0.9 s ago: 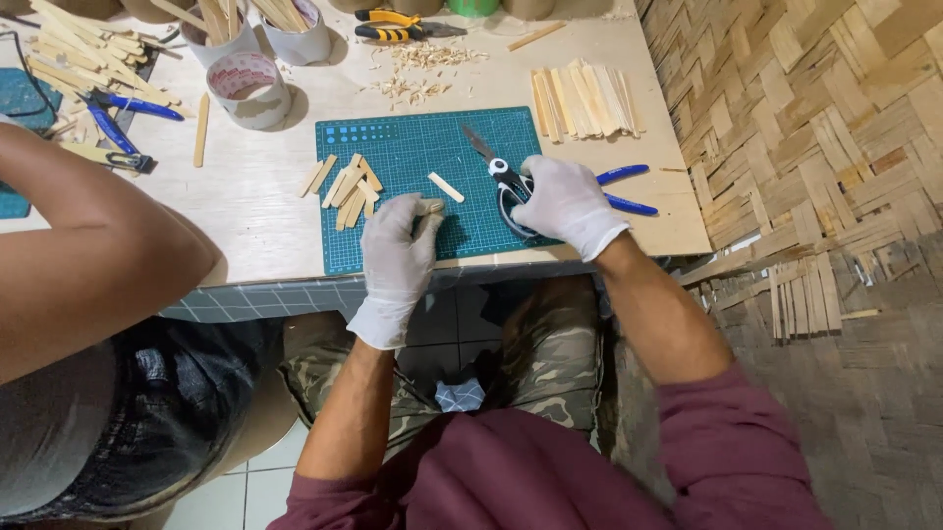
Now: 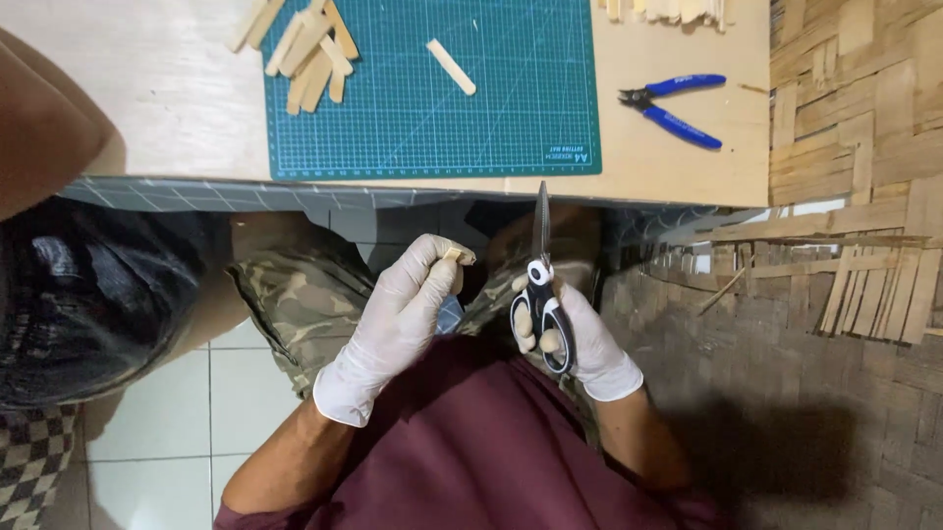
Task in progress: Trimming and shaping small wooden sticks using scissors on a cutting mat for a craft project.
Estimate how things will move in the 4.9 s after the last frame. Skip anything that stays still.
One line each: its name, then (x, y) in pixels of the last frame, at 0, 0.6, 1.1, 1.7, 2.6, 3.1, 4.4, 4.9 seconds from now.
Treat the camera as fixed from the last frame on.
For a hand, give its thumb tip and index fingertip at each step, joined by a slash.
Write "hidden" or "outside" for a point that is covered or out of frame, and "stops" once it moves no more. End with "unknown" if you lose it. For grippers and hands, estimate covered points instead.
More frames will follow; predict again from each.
black and white scissors: (539, 274) (502, 297) (489, 300) (490, 305) (494, 307) (488, 306) (544, 12) (544, 9)
small wooden stick piece: (451, 253) (455, 269) (449, 277) (458, 290) (465, 295) (463, 295) (381, 13) (351, 5)
short flat wooden stick: (451, 66) (451, 66) (451, 66) (451, 66) (451, 66) (451, 66) (451, 66) (455, 31)
left hand: (454, 262)/(474, 268) (456, 274)/(469, 294) (455, 277)/(460, 303) (468, 290)/(458, 317) (476, 298)/(467, 327) (476, 298)/(470, 322) (399, 31)/(391, 15) (393, 25)/outside
right hand: (542, 354)/(516, 282) (532, 368)/(490, 297) (493, 370)/(489, 286) (481, 354)/(485, 287) (481, 341)/(495, 302) (478, 348)/(489, 292) (538, 79)/(571, 57) (468, 42)/(469, 42)

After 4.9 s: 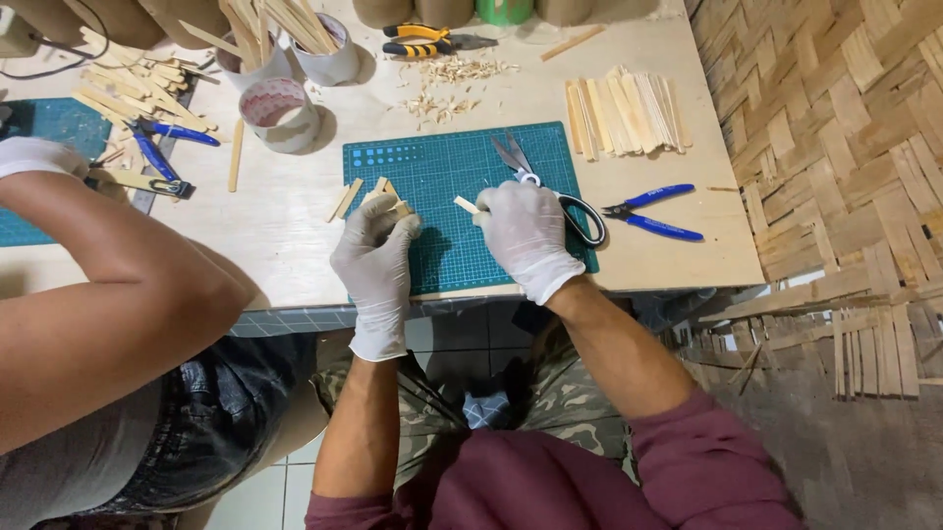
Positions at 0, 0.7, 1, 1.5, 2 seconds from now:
small wooden stick piece: (398, 208) (371, 201) hidden hidden hidden
short flat wooden stick: (470, 206) (437, 200) (398, 193) hidden hidden
left hand: (425, 214)/(393, 193) (392, 205)/(358, 183) (376, 204)/(357, 200) (431, 216)/(420, 211) (461, 192)/(456, 186)
right hand: (480, 211)/(480, 211) (448, 209)/(440, 206) (439, 197)/(438, 185) (638, 140)/(648, 125) (644, 144)/(646, 133)

